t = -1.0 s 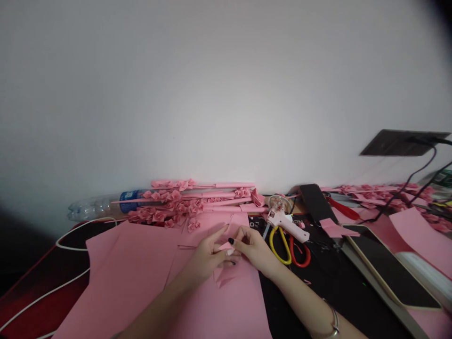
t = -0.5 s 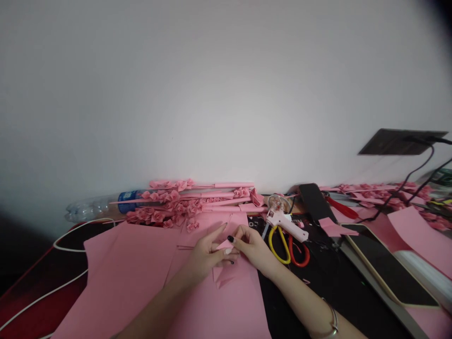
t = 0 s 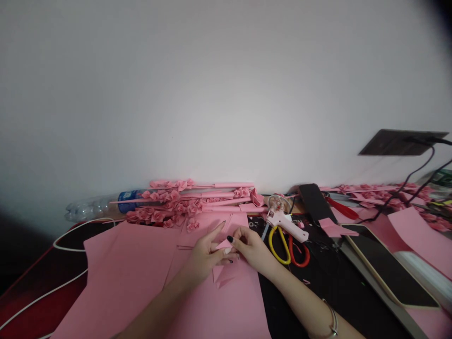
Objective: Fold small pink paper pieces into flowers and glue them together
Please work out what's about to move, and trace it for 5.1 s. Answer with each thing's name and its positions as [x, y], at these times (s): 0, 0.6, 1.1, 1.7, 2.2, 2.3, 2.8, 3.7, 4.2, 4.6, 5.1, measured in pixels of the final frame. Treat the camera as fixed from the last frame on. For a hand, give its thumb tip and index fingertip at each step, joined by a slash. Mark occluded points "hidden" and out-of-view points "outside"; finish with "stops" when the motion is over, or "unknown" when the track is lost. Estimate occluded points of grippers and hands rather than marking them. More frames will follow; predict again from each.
small folded pink paper piece: [225, 246] [226, 247] [228, 248] [225, 236] [215, 228] [216, 228] [225, 240] [222, 238] [223, 238] [226, 242] [228, 248]
left hand: [233, 247]/[221, 223] [234, 249]/[223, 224] [235, 252]/[226, 226] [230, 242]/[230, 246] [219, 230]/[221, 233] [220, 231]/[223, 235] [230, 240]/[231, 253] [226, 236]/[225, 246] [228, 239]/[229, 244] [232, 244]/[230, 251] [235, 252]/[231, 257]
right hand: [229, 236]/[237, 243] [230, 238]/[235, 248] [230, 237]/[239, 251] [231, 236]/[233, 251] [243, 227]/[237, 233] [245, 227]/[237, 227] [233, 239]/[223, 234] [234, 245]/[220, 237] [235, 250]/[221, 237] [236, 236]/[235, 243] [230, 242]/[239, 258]

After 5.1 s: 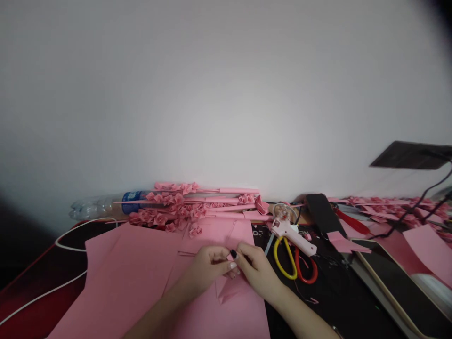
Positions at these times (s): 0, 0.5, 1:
left hand: [239, 263]/[235, 269] [238, 272]/[238, 278] [237, 263]/[236, 269]

